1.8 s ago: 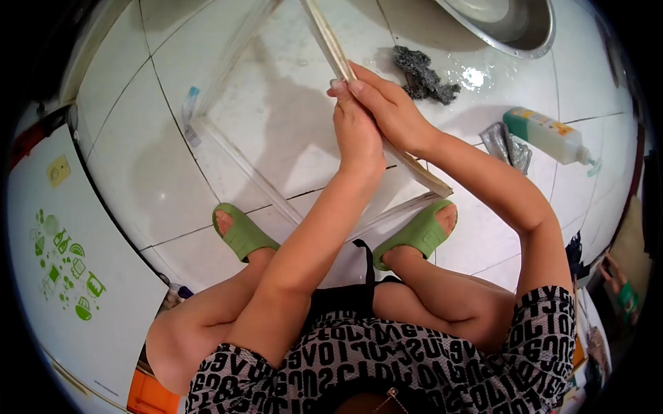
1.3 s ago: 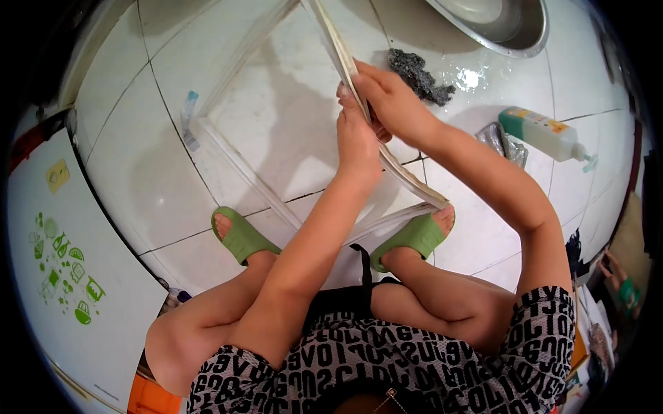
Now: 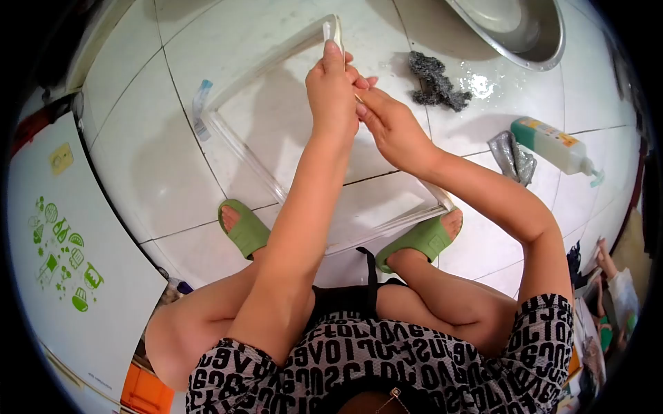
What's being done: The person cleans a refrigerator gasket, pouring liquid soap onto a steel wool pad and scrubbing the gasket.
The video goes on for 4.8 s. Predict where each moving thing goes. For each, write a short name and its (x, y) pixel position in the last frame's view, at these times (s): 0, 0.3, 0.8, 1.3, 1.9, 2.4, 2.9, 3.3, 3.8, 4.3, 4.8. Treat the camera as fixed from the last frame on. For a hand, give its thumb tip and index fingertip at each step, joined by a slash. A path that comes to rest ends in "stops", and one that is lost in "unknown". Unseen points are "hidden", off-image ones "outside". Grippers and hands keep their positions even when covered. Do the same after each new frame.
white refrigerator gasket: (321, 140) (318, 136) (296, 147) (307, 160) (330, 166) (331, 167) (301, 125) (366, 92) (348, 102) (317, 104) (318, 103)
green soap pump bottle: hidden hidden hidden hidden (587, 209) (587, 209) (587, 209) (583, 210) (581, 206) (577, 215) (509, 181)
left hand: (327, 42)/(352, 51) (326, 38)/(355, 46) (299, 51)/(330, 66) (330, 78)/(352, 87) (306, 82)/(321, 82) (262, 92)/(283, 93) (169, 28)/(187, 23) (393, 110)/(380, 75) (418, 190)/(420, 173) (355, 194)/(353, 184) (345, 192)/(344, 178)
right hand: (355, 111)/(351, 100) (367, 70)/(361, 103) (343, 109)/(338, 110) (345, 58)/(334, 72) (341, 114)/(316, 102) (323, 135)/(338, 128) (541, 168)/(534, 157) (606, 230)/(612, 237) (601, 221)/(604, 228) (593, 220)/(596, 220) (567, 182)/(573, 168)

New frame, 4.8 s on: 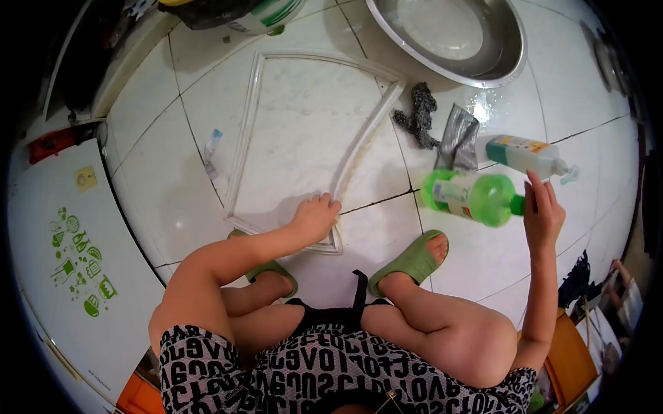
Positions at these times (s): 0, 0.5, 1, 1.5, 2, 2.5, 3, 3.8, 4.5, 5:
steel wool pad: (418, 115) (418, 115) (435, 132) (399, 120) (483, 123) (438, 133) (417, 162) (286, 143) (269, 103) (263, 78)
green soap pump bottle: (473, 197) (476, 126) (490, 123) (486, 124) (506, 122) (485, 130) stops
left hand: (333, 221)/(331, 209) (397, 153)/(409, 136) (441, 135)/(436, 122) (380, 73)/(403, 91) (493, 113)/(492, 102) (440, 123)/(438, 110) (394, 153)/(383, 132) (255, 116)/(253, 109) (258, 119)/(259, 98) (260, 118)/(256, 93)
right hand: (530, 185)/(530, 169) (514, 124)/(502, 97) (540, 122)/(536, 83) (528, 115)/(515, 87) (527, 113)/(524, 85) (527, 118)/(543, 91) (407, 149)/(406, 133) (266, 149)/(282, 128) (263, 106)/(268, 95) (258, 91)/(263, 82)

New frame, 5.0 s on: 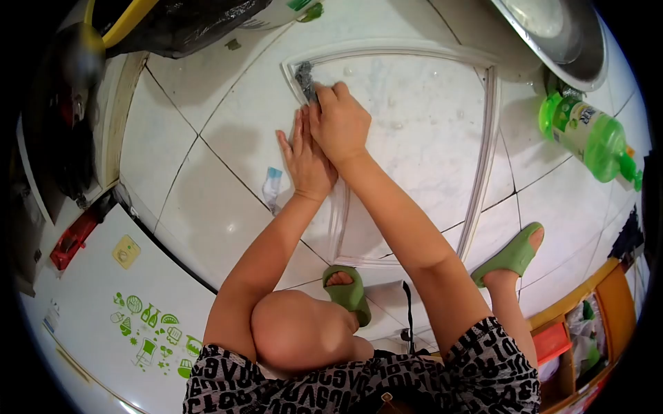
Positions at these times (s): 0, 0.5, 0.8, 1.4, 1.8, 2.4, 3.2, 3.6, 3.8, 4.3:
white refrigerator gasket: (399, 150) (398, 155) (396, 154) (397, 151) (396, 155) (391, 164) (396, 159) (386, 145) (414, 138) (448, 152)
steel wool pad: (307, 81) (335, 131) (308, 91) (348, 171) (347, 162) (257, 107) (489, 146) (497, 70) (470, 25) (395, 183)
left hand: (330, 142)/(314, 111) (331, 143)/(314, 114) (328, 139)/(312, 110) (324, 142)/(311, 113) (320, 142)/(312, 115) (298, 153)/(296, 125) (339, 66)/(338, 43) (331, 82)/(315, 78) (319, 80)/(322, 90) (356, 165)/(348, 144)
right hand: (321, 111)/(323, 96) (336, 149)/(341, 139) (318, 114)/(324, 103) (338, 168)/(343, 158) (346, 178)/(348, 167) (288, 107)/(266, 103) (479, 163)/(501, 143) (507, 97)/(497, 63) (482, 45)/(459, 12) (391, 202)/(405, 182)

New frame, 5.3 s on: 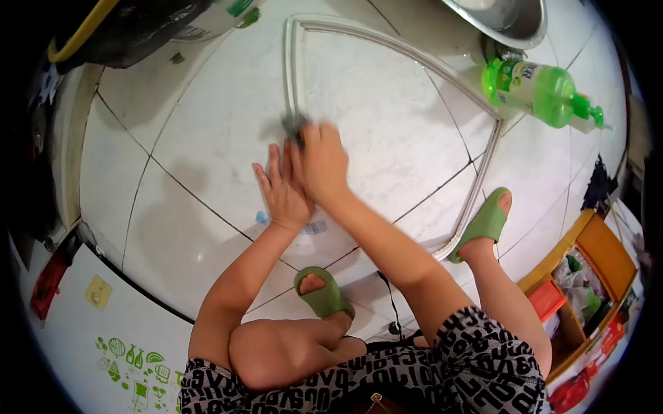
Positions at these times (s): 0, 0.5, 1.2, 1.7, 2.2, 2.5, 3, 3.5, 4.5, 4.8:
white refrigerator gasket: (392, 140) (390, 137) (394, 134) (402, 154) (397, 156) (392, 156) (384, 156) (370, 182) (363, 189) (351, 199)
steel wool pad: (295, 127) (294, 135) (308, 180) (335, 188) (303, 143) (306, 155) (306, 134) (322, 148) (228, 140) (346, 133)
left hand: (306, 177)/(292, 146) (307, 187)/(294, 156) (290, 199)/(280, 178) (305, 177)/(299, 156) (297, 178)/(297, 159) (297, 181)/(294, 160) (297, 179)/(295, 160) (275, 214)/(274, 196) (284, 142)/(248, 138) (280, 142)/(247, 134)
right hand: (294, 143)/(304, 131) (293, 150)/(301, 139) (322, 202)/(325, 190) (329, 201)/(339, 180) (305, 155)/(310, 138) (305, 162)/(309, 145) (311, 154)/(311, 140) (339, 164)/(331, 150) (251, 138)/(243, 131) (366, 141)/(350, 135)

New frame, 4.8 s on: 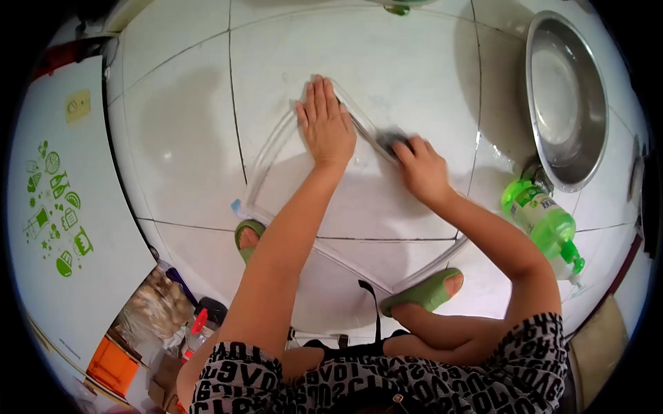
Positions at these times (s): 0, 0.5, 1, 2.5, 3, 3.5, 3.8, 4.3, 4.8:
white refrigerator gasket: (357, 191) (356, 197) (351, 193) (353, 193) (356, 191) (359, 190) (367, 172) (373, 167) (369, 166)
steel wool pad: (393, 142) (372, 143) (366, 151) (389, 144) (404, 166) (430, 200) (477, 209) (446, 140) (439, 130)
left hand: (343, 107)/(326, 80) (343, 106)/(330, 79) (323, 71)/(308, 47) (384, 163)/(371, 136) (385, 160)/(377, 132) (392, 150)/(389, 124) (399, 101)/(383, 73) (446, 160)/(436, 128) (436, 163)/(432, 130)
right hand: (401, 159)/(394, 146) (383, 161)/(378, 149) (373, 167)/(369, 160) (390, 161)/(394, 151) (409, 185)/(409, 174) (436, 212)/(435, 205) (473, 221)/(476, 212) (450, 152)/(454, 143) (445, 149)/(449, 141)

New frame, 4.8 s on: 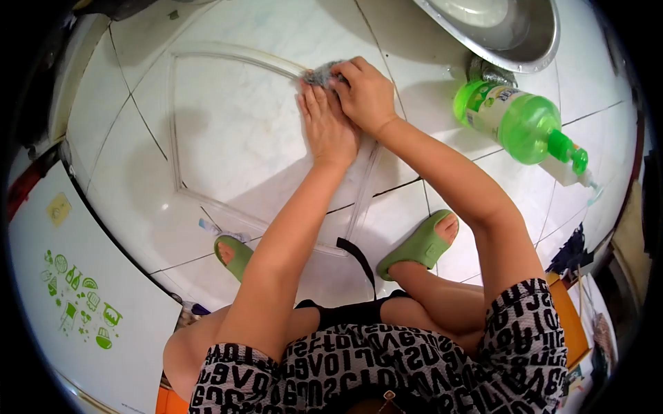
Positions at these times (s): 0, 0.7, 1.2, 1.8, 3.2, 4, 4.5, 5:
white refrigerator gasket: (275, 147) (274, 152) (271, 145) (267, 147) (271, 152) (270, 149) (260, 171) (257, 166)
steel wool pad: (324, 76) (384, 115) (330, 84) (329, 85) (317, 79) (317, 68) (327, 139) (318, 133)
left hand: (348, 109)/(322, 78) (341, 109)/(340, 104) (327, 109)/(331, 109) (324, 109)/(328, 110) (324, 102)/(324, 104) (322, 97)/(322, 98) (298, 107)/(278, 113) (282, 115)/(256, 111)
right hand: (341, 90)/(342, 80) (391, 131)/(390, 118) (335, 97)/(334, 87) (333, 92)/(331, 85) (333, 88)/(336, 82) (323, 71)/(328, 66) (334, 159)/(333, 144) (323, 147)/(324, 133)

